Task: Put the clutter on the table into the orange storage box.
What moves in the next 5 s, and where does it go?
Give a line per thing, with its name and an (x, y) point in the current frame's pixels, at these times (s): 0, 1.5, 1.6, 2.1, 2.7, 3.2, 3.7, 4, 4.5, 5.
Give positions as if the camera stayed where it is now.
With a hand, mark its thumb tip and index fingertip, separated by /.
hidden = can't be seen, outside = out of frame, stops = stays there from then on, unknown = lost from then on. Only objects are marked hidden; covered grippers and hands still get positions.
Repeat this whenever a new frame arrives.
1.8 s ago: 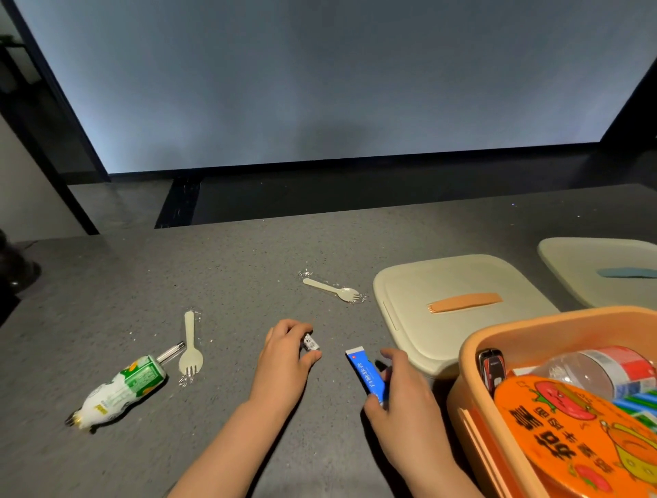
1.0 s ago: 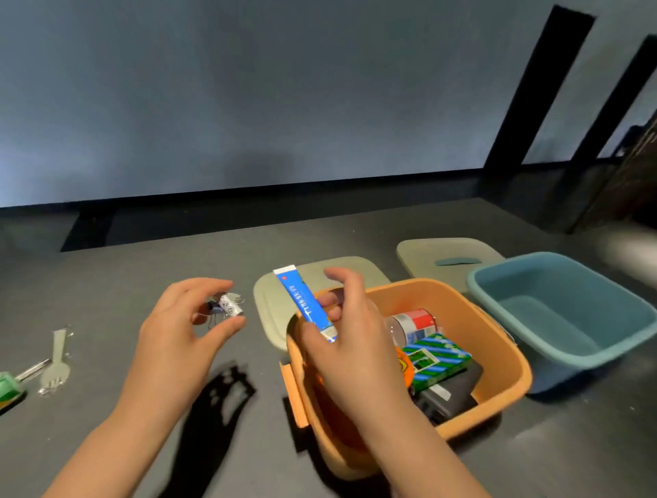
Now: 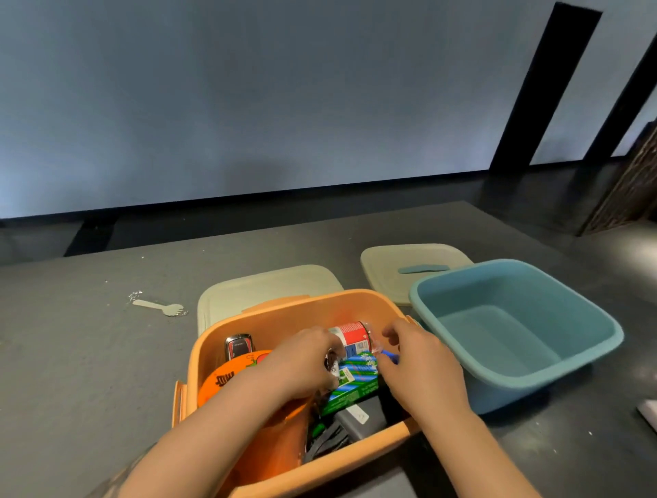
wrapped white plastic fork: hidden outside outside (8, 371) (67, 337) (279, 335) (360, 355) (358, 354) (339, 375) hidden
wrapped white plastic fork: (159, 306) (138, 303) (146, 304) (142, 321) (111, 299) (349, 330) (382, 325) (377, 340) (336, 366) hidden
left hand: (337, 379)/(346, 351) outside outside (14, 379)/outside (76, 349)/(68, 327) (289, 356)/(288, 325) (354, 355)/(354, 345) (352, 348)/(350, 341) (294, 335)/(296, 329) (228, 335)/(231, 333)
right hand: (383, 346)/(380, 328) (140, 322)/(142, 306) (150, 321)/(153, 303) (144, 324)/(150, 321) (117, 314)/(123, 306) (354, 345)/(365, 334) (387, 338)/(398, 327) (388, 338)/(394, 320) (366, 363)/(355, 359) (320, 314)/(310, 310)

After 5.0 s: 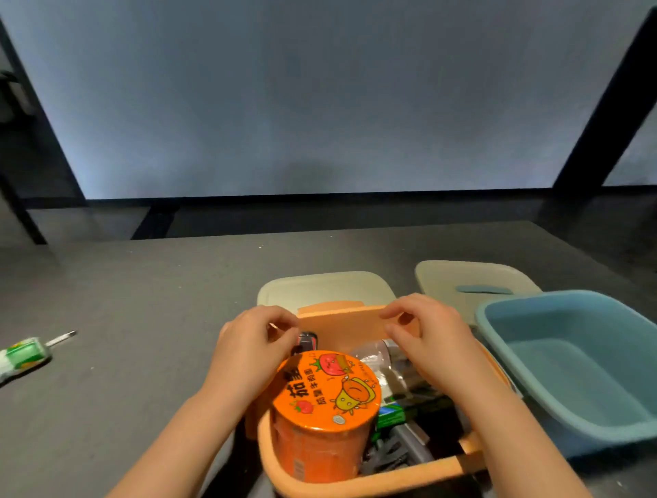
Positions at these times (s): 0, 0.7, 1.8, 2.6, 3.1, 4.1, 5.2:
small white and green bottle: (17, 359) (12, 368) (173, 300) (396, 323) (344, 341) (106, 302) (106, 302)
clear pen with black tip: (41, 347) outside (133, 303) (328, 296) (303, 302) (425, 379) (170, 328)
orange storage box: (375, 406) (375, 406) (375, 406) (375, 406) (375, 406) (375, 406) (237, 404)
left hand: (297, 332)/(300, 330) outside (81, 317)/(78, 317) (316, 310)/(317, 310) (292, 315)/(293, 315) (418, 378)/(417, 371) (158, 350)/(161, 323)
right hand: (387, 324)/(378, 319) (1, 370)/outside (106, 311)/(134, 295) (384, 347)/(394, 314) (341, 337)/(341, 317) (497, 367)/(500, 359) (338, 379)/(334, 338)

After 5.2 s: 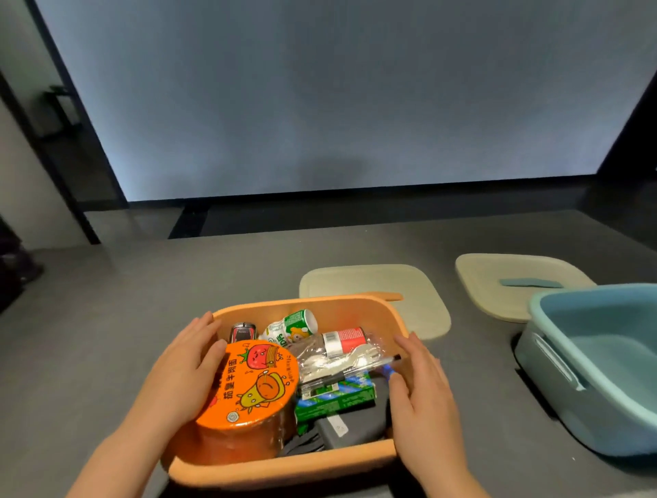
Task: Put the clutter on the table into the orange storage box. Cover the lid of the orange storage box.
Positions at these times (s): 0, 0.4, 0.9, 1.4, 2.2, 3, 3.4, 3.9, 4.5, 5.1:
orange storage box: (298, 392) (210, 369) (160, 345) (163, 401) stops
cream lid with orange handle: (375, 296) (375, 296) (375, 296) (370, 296) (345, 228) (211, 315) (219, 324) (195, 327) (196, 327) (231, 320)
left hand: (223, 340)/(222, 315) (161, 348)/(163, 324) (163, 330)/(172, 317) (247, 326)/(246, 311) (185, 301)/(183, 280) (33, 332)/(44, 315) (40, 340)/(59, 317) (196, 302)/(192, 278) (195, 305)/(192, 277) (80, 309)/(78, 282)
right hand: (394, 371)/(389, 330) (305, 343)/(296, 312) (252, 319)/(250, 294) (359, 298)/(360, 286) (324, 208)/(329, 206) (126, 308)/(136, 300) (135, 315)/(141, 309) (223, 299)/(227, 279) (242, 321)/(254, 309) (142, 329)/(139, 297)

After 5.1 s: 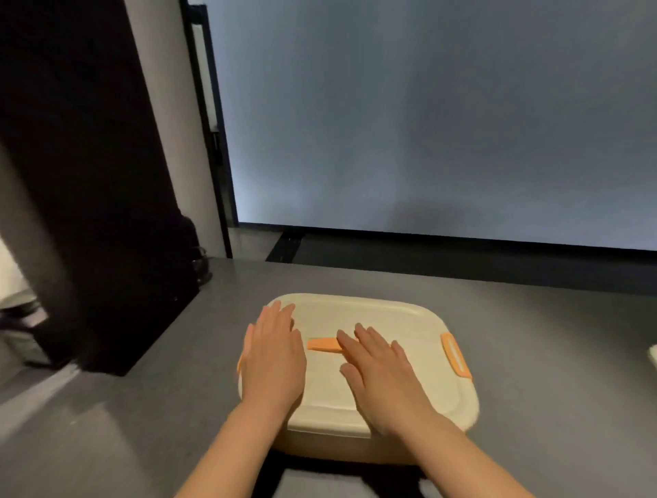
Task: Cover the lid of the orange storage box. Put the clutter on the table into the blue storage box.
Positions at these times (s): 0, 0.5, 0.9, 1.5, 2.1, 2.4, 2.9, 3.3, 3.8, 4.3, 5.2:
cream lid with orange handle: (356, 357) (365, 361) (366, 363) (441, 355) stops
blue storage box: outside outside outside outside outside outside (615, 400) outside stops
left hand: (292, 326)/(289, 300) (264, 346)/(260, 336) (266, 344)/(258, 326) (390, 379)/(380, 339) outside outside (624, 425)/(590, 386) outside unknown
right hand: (342, 359)/(336, 325) (309, 355)/(305, 326) (309, 355)/(304, 327) (423, 384)/(413, 352) outside outside (634, 469)/(616, 453) outside unknown

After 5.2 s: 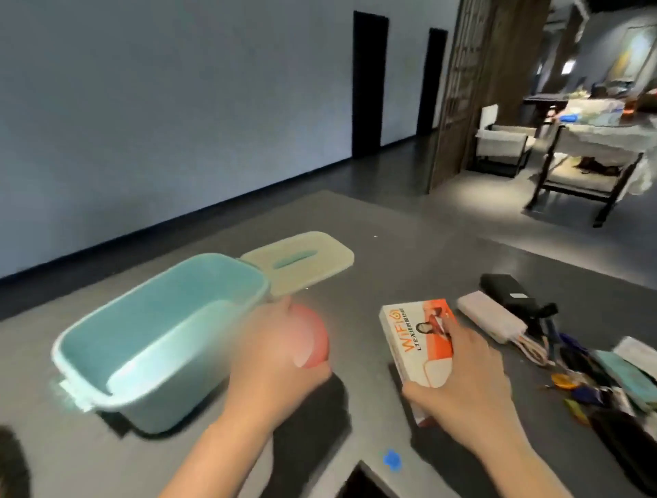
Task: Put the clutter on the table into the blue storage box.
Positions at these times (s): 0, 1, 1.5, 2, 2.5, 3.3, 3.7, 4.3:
red ribbon roll: (300, 337) (147, 366) (148, 365) (111, 362) stops
orange and white WiFi box: (422, 349) (200, 312) (208, 319) (196, 317) stops
white box with orange edges and barcode: outside outside outside outside outside outside outside (327, 316)
black pocket WiFi device: (626, 447) (626, 447) (626, 447) (626, 447) (626, 447) (641, 450) (620, 429) (247, 347)
left hand: (330, 363)/(289, 291) (173, 376)/(148, 344) (168, 373)/(139, 337) (181, 295)/(176, 281) (474, 381)/(474, 353) outside/(632, 401) outside/(604, 378) (281, 365)/(238, 306)
right hand: (399, 382)/(443, 310) (201, 334)/(202, 299) (212, 345)/(219, 305) (207, 294)/(212, 263) (527, 421)/(538, 382) outside outside (304, 335)/(333, 280)

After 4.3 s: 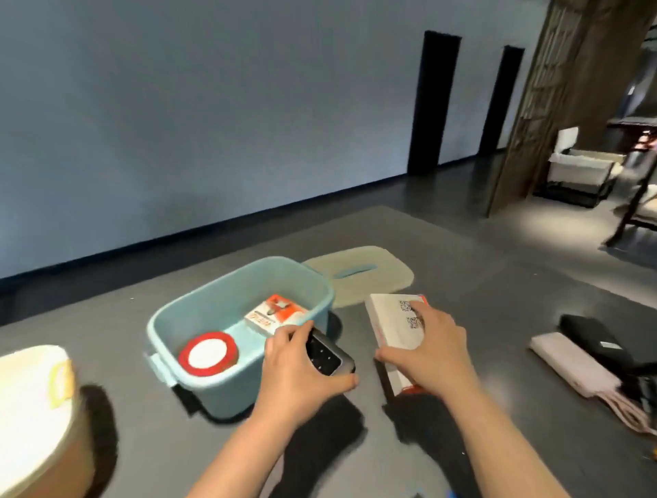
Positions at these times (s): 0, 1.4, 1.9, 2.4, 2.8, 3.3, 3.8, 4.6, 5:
white box with orange edges and barcode: (402, 337) (275, 310) (283, 308) stops
black pocket WiFi device: (325, 355) (221, 350) (209, 347) (209, 347) (209, 347) (209, 347) (209, 347) (209, 347) hidden
pink power bank: (575, 363) (575, 363) (575, 363) (575, 363) (572, 362) (557, 364) (522, 356) (402, 334) (222, 316)
black power bank: (597, 343) (597, 343) (597, 343) (597, 343) (597, 343) (589, 338) (569, 339) (503, 292) (387, 238)
bunch of keys: outside outside outside outside outside outside outside (572, 398) (422, 320)
left hand: (357, 379)/(315, 313) (233, 359)/(214, 330) (304, 310)/(301, 288) (586, 434)/(575, 386) (612, 395)/(573, 363) (597, 369)/(541, 326) (547, 366)/(521, 325) (421, 360)/(398, 334) (230, 345)/(207, 320)
right hand: (379, 353)/(409, 301) (266, 331)/(274, 290) (326, 314)/(332, 292) outside outside (586, 339)/(616, 336) (555, 347)/(594, 336) (495, 317)/(506, 279) (370, 270)/(386, 219)

